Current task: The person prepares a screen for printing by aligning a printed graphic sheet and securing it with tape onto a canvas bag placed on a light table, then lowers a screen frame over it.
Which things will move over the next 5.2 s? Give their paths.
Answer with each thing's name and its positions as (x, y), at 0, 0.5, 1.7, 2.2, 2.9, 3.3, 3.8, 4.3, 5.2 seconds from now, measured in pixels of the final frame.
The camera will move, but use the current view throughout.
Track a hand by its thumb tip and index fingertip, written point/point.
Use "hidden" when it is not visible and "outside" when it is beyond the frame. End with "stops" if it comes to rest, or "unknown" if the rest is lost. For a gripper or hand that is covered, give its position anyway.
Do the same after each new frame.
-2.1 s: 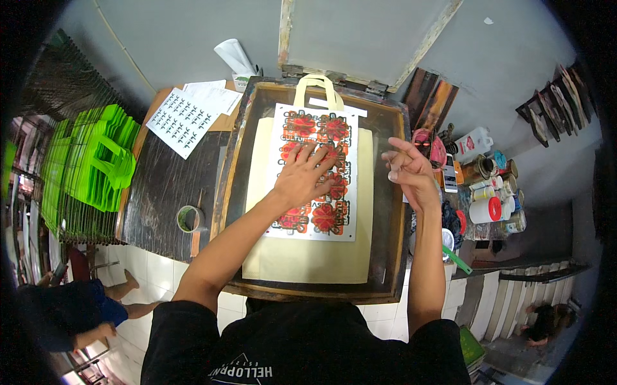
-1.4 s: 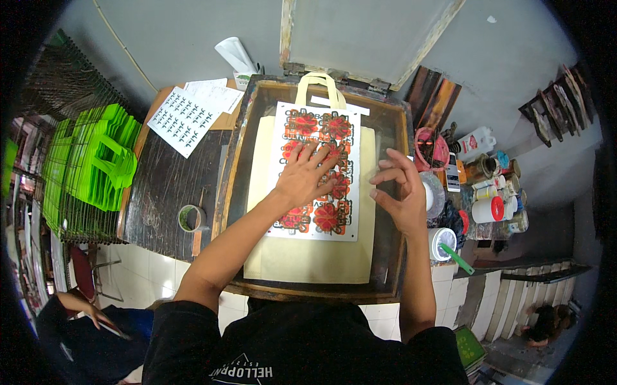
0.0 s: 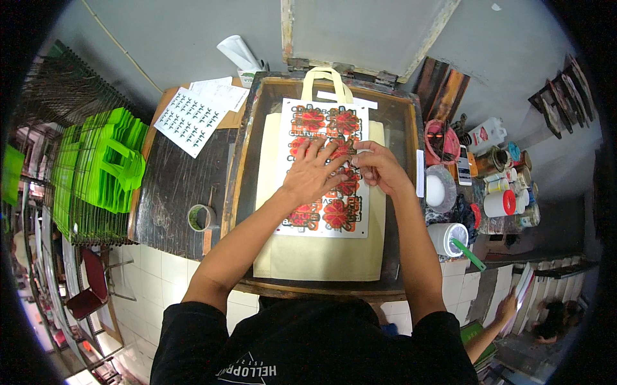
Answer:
piece of clear tape: (360, 154) (356, 159) (362, 161) (361, 161) (285, 186) (289, 194) (288, 198) (288, 196) hidden
left hand: (343, 177)/(345, 155) (343, 175)/(346, 158) (340, 175)/(346, 161) (343, 179)/(349, 160) (354, 184)/(356, 162) (359, 180)/(356, 158) (360, 179)/(363, 155) (356, 186)/(360, 155) (349, 174)/(353, 152)
right hand: (356, 160)/(355, 148) (351, 167)/(351, 156) (356, 169)/(357, 150) (365, 164)/(367, 161) (286, 178)/(288, 174) (290, 186)/(289, 184) (290, 189)/(291, 184) (288, 189)/(280, 168) (403, 167)/(400, 160)

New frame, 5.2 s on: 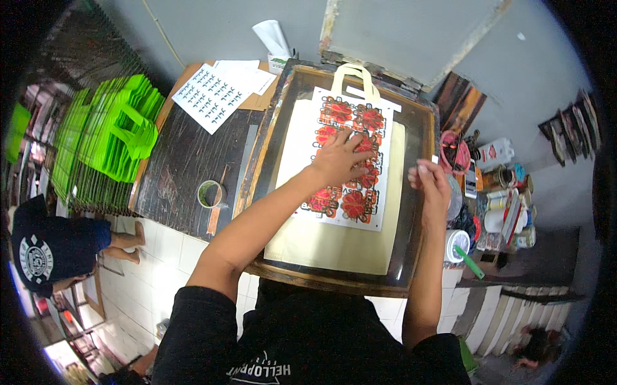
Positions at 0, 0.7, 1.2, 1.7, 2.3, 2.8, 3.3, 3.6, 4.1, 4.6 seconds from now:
cream tote bag: (337, 183) (337, 183) (337, 183) (337, 183) (337, 183) (315, 192) (305, 214) (323, 185) (341, 168) (339, 165)
red floral graphic sheet: (348, 158) (348, 158) (348, 158) (348, 158) (348, 158) (308, 168) (284, 202) (302, 177) (320, 160) (316, 156)
left hand: (369, 170)/(374, 150) (338, 158)/(336, 129) (273, 155)/(265, 132) (268, 173)/(261, 152) (293, 132)/(276, 109) (248, 150)/(246, 147) (230, 231)/(236, 226) (261, 217)/(268, 216) (281, 202)/(287, 204) (271, 201)/(275, 203)
right hand: (421, 169)/(419, 163) (423, 231)/(420, 227) (393, 101)/(407, 88) (385, 96)/(395, 85) (433, 212)/(430, 205) (412, 270)/(409, 264) (360, 286)/(351, 284) (393, 249)/(391, 244) (382, 230)/(404, 214) (426, 232)/(435, 216)

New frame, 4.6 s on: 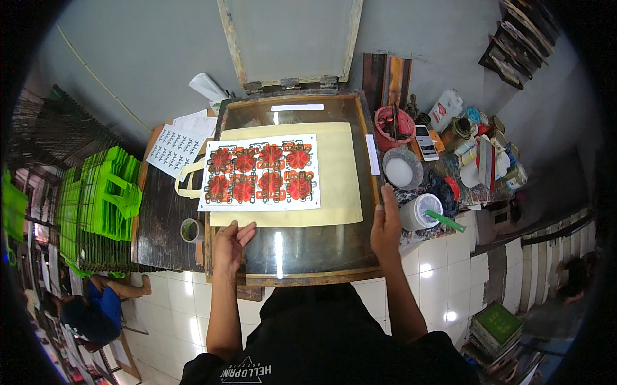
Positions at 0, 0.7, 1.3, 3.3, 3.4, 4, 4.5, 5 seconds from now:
cream tote bag: (282, 174) (284, 175) (287, 177) (286, 177) (286, 177) (286, 177) (284, 191) (280, 180)
hinged screen printing frame: (291, 34) (291, 34) (291, 34) (288, 48) (289, 47) (283, 37) (292, 116) (302, 152)
left hand: (234, 221)/(239, 222) (255, 227)/(249, 219) (284, 230)/(280, 210) (319, 187)/(318, 162) (319, 187)/(318, 162) (297, 195)/(295, 175) (222, 231)/(219, 219) (209, 232)/(207, 223)
right hand: (380, 206)/(384, 188) (315, 221)/(324, 193) (314, 225)/(325, 198) outside outside outside (388, 157)/(407, 130) (363, 223)/(371, 200)

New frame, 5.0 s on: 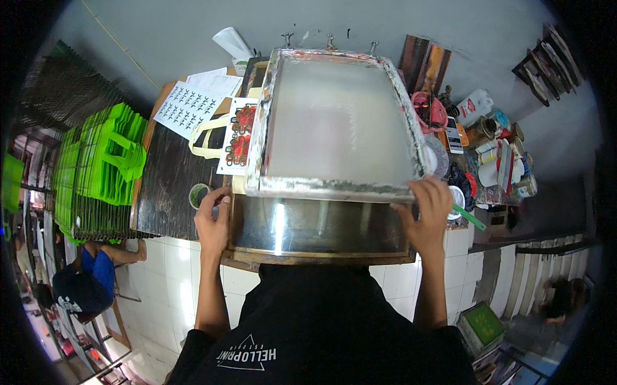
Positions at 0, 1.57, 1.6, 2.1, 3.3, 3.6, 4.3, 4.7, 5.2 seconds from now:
cream tote bag: (304, 149) (313, 148) (313, 148) (309, 144) (314, 147) (317, 146) stops
red floral graphic sheet: (283, 140) (286, 144) (287, 145) (290, 142) (293, 146) (295, 144) stops
white paper strip: (409, 136) (409, 136) (409, 136) (409, 136) (409, 136) (409, 136) (408, 137) (406, 140) (422, 144)
left hand: (226, 200)/(224, 190) (233, 193)/(224, 186) (234, 192)/(225, 185) (235, 189)/(226, 180) (244, 151)/(254, 123) (247, 147)/(254, 124) (243, 164)/(241, 151) (245, 177)/(242, 160) (277, 216)/(255, 171)
right hand: (397, 206)/(411, 183) (382, 217)/(395, 200) (383, 217)/(395, 200) (382, 218)/(394, 201) (379, 227)/(386, 208) (384, 218)/(391, 202) (411, 128)/(411, 119) (409, 124)/(407, 120) (432, 141)/(431, 138)

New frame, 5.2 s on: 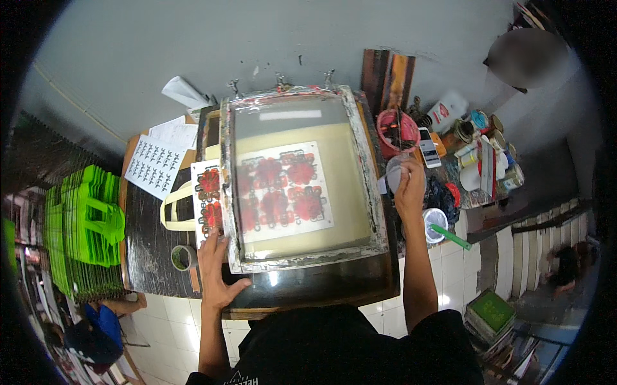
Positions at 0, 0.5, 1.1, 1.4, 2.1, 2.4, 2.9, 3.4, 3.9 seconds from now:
hinged screen printing frame: (300, 178) (300, 178) (297, 178) (294, 119) (302, 16) (311, 15) (296, 153) (302, 175) (299, 179)
white paper strip: (393, 179) (398, 204) (389, 202) (390, 197) stops
left hand: (253, 279)/(224, 237) (224, 249)/(207, 218) (252, 277)/(213, 246) (166, 173)/(124, 122) outside outside (235, 252)/(197, 203) (208, 217)/(200, 193) (213, 203)/(212, 176)
right hand: (405, 168)/(404, 164) (397, 181)/(400, 173) (399, 189)/(409, 177) (377, 150)/(380, 145) (302, 89)/(310, 93) (312, 96)/(322, 98) (437, 173)/(423, 164) (375, 228)/(379, 215) (376, 231)/(384, 218)

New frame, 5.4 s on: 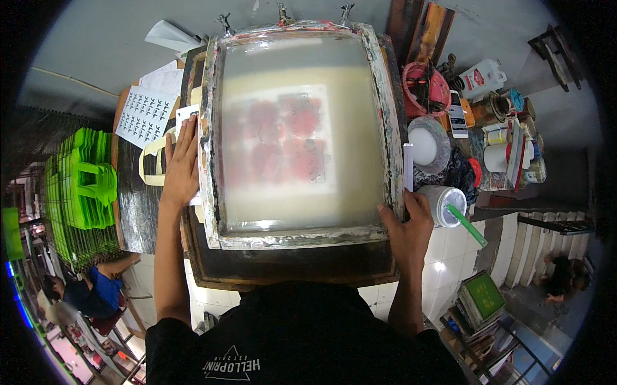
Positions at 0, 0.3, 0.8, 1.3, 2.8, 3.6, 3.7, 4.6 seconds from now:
left hand: (197, 153)/(198, 122) (196, 151)/(197, 120) (198, 152)/(199, 121) (177, 187)/(167, 160) (199, 237)/(181, 217) (187, 155)/(181, 127) (191, 152)/(190, 123) (204, 152)/(198, 122)

